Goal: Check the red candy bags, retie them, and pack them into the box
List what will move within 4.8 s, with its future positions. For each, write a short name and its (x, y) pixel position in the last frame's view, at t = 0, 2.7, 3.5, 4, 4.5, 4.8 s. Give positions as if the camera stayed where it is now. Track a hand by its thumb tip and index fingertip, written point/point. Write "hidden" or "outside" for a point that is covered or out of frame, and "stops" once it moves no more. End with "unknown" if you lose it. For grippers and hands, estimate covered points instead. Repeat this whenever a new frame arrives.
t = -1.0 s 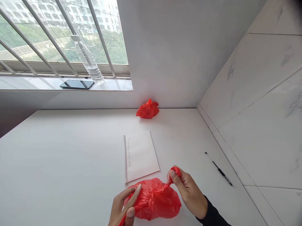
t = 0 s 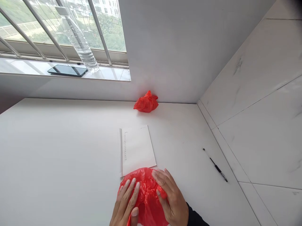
red plastic candy bag: (146, 196) outside (144, 187) (134, 201) (145, 201) (141, 194)
left hand: (134, 206)/(139, 186) outside (127, 201)/(116, 188) (126, 196)/(129, 183) (147, 202)/(143, 195) (132, 189)/(134, 181)

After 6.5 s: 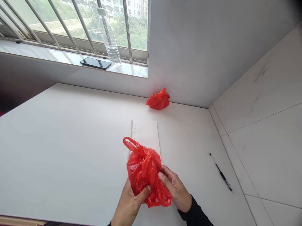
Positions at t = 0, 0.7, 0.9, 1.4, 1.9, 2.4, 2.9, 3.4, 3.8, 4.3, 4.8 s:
red plastic candy bag: (145, 175) (143, 183) (145, 182) (144, 171) (145, 173) (145, 169) (147, 178) (149, 184) (152, 186) (150, 190) (148, 190)
left hand: (151, 184)/(147, 172) (139, 174)/(140, 168) (139, 176)/(137, 169) (140, 173)/(136, 160) (145, 174)/(141, 162) (148, 177)/(139, 161) (148, 176)/(146, 166) (144, 176)/(145, 166) (149, 179)/(148, 166) (147, 178)/(147, 169) (147, 177)/(148, 169)
right hand: (160, 173)/(151, 167) (158, 185)/(150, 173) (154, 183)/(147, 179) (157, 173)/(148, 167) (157, 174)/(151, 168) (156, 179)/(153, 172) (160, 172)/(152, 166) (163, 172)/(155, 165) (162, 172)/(155, 170) (158, 174)/(153, 175) (156, 175)/(153, 177)

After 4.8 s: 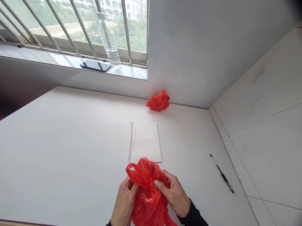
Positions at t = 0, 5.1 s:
right hand: (157, 178)/(153, 179) (196, 166)/(192, 162)

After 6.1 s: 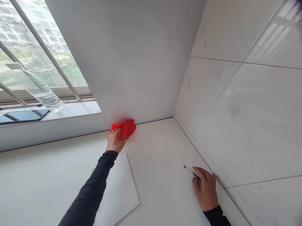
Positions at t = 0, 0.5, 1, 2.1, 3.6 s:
red plastic candy bag: (124, 129) (115, 170) outside outside outside
left hand: (126, 132)/(123, 127) (109, 184)/(107, 167) unknown
right hand: (196, 177)/(193, 168) (191, 180)/(186, 174) outside/(120, 219) outside outside

